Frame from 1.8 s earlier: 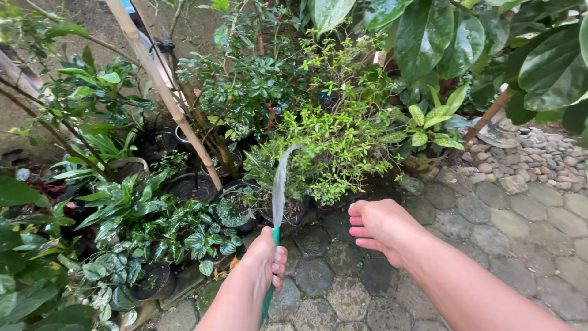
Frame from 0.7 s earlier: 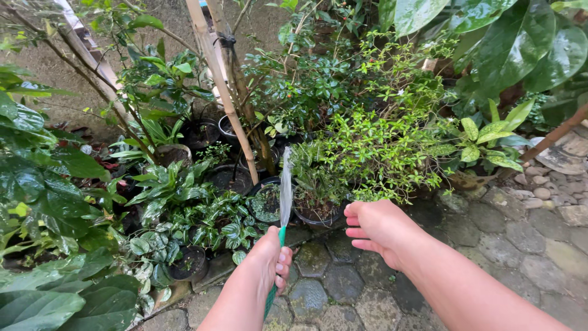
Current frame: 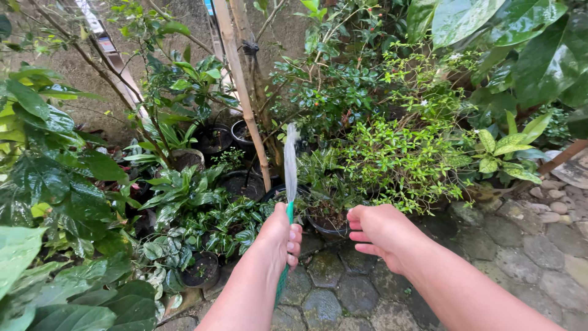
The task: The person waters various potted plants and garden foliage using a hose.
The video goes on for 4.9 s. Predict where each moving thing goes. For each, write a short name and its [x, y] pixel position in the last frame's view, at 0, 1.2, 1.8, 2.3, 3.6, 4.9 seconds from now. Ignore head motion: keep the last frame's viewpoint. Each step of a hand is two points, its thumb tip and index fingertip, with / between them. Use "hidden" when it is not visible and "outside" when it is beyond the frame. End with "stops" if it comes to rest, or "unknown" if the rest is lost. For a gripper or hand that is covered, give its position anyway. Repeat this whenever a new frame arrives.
green garden hose: [290, 214] [307, 207] [380, 221] [414, 237] [387, 223] [311, 262]
left hand: [281, 202]/[292, 228] [299, 194]/[307, 222] [372, 204]/[375, 235] [405, 221]/[412, 254] [377, 207]/[386, 238] [308, 248]/[307, 276]
right hand: [353, 214]/[348, 221] [356, 216]/[351, 223] [395, 210]/[384, 215] [430, 226]/[414, 235] [402, 218]/[389, 228] [315, 257]/[308, 270]

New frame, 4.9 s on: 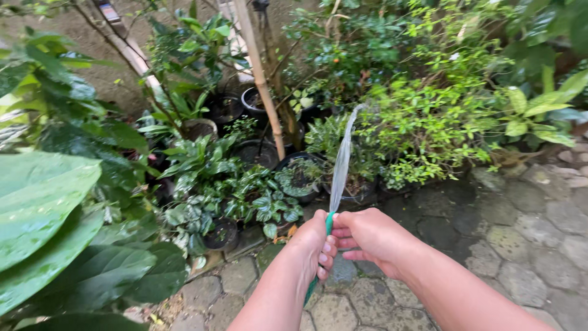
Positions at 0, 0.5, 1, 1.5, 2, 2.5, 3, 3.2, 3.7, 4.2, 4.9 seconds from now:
green garden hose: [329, 224] [302, 258] [322, 307] [359, 288] [331, 277] [267, 297] [303, 269] [347, 263] [416, 281] [433, 293] [432, 301]
left hand: [326, 212]/[326, 238] [293, 245]/[301, 274] [313, 293]/[328, 324] [353, 273]/[365, 304] [321, 263]/[336, 292] [264, 286]/[273, 312] [300, 255]/[306, 285] [341, 250]/[350, 280] [407, 263]/[416, 299] [421, 275]/[435, 312] [420, 282]/[437, 320]
right hand: [334, 219]/[328, 231] [304, 252]/[302, 267] [324, 292]/[322, 307] [365, 272]/[361, 286] [338, 266]/[330, 276] [277, 293]/[268, 298] [311, 260]/[302, 273] [357, 247]/[349, 262] [433, 267]/[419, 275] [451, 280]/[436, 287] [449, 286]/[433, 293]

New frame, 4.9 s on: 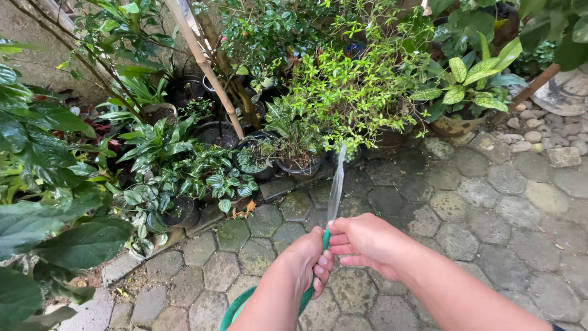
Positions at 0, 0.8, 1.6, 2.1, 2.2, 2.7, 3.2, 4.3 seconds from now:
green garden hose: [326, 240] [382, 225] [340, 190] [325, 190] [326, 190] [336, 242] [367, 209] [420, 127]
left hand: [322, 226]/[324, 254] [377, 208]/[379, 240] [336, 174]/[336, 207] [320, 175]/[320, 205] [323, 175]/[321, 204] [349, 159]/[373, 181] [348, 125]/[384, 148] [430, 117]/[431, 145]
right hand: [332, 225]/[329, 234] [397, 212]/[388, 220] [350, 185]/[340, 189] [335, 184]/[325, 191] [336, 183]/[325, 191] [355, 179]/[346, 192] [373, 134]/[371, 154] [374, 71]/[390, 105]

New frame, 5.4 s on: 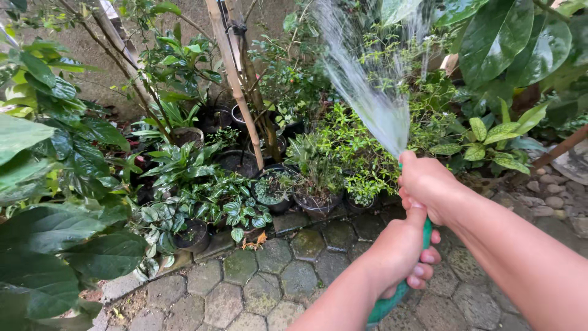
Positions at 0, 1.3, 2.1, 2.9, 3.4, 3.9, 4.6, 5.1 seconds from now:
green garden hose: [427, 234] outside outside outside outside outside outside outside
left hand: [420, 202]/[434, 241] [446, 288]/outside [503, 311]/outside outside outside outside outside outside
right hand: [404, 156]/[401, 183] [465, 250]/[447, 272] [512, 261]/[496, 293] outside outside outside [511, 297]/[500, 330] [502, 293]/[496, 319]

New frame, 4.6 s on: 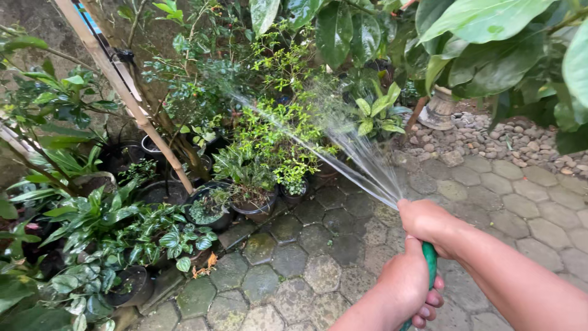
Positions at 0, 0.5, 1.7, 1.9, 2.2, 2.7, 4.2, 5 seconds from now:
green garden hose: [430, 262] [412, 262] [496, 255] [536, 240] [585, 260] [571, 310] outside hidden
left hand: [411, 234]/[435, 284] [393, 232]/[414, 283] [443, 266]/[430, 261] [483, 247]/[477, 243] [542, 268]/[520, 269] [576, 330]/outside outside unknown
right hand: [402, 203]/[404, 229] [396, 202]/[400, 223] [556, 196]/[553, 205] outside outside [555, 199]/[556, 227] outside unknown

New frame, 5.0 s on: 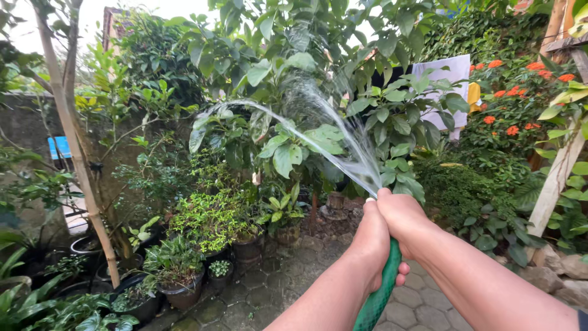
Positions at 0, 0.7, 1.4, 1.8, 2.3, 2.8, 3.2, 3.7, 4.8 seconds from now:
green garden hose: [388, 276] [381, 265] [345, 257] [313, 260] [278, 263] [306, 260] [346, 264] [358, 262] [313, 241]
left hand: [373, 198]/[409, 229] [374, 183]/[407, 218] [337, 186]/[367, 218] [301, 192]/[331, 220] [263, 196]/[293, 224] [296, 196]/[322, 223] [338, 199]/[369, 228] [351, 198]/[377, 226] [302, 172]/[329, 197]
right hand: [382, 191]/[372, 216] [383, 176]/[372, 201] [350, 179]/[340, 203] [315, 185]/[307, 207] [278, 187]/[272, 212] [312, 191]/[305, 211] [354, 194]/[344, 213] [367, 190]/[355, 210] [319, 165]/[312, 184]

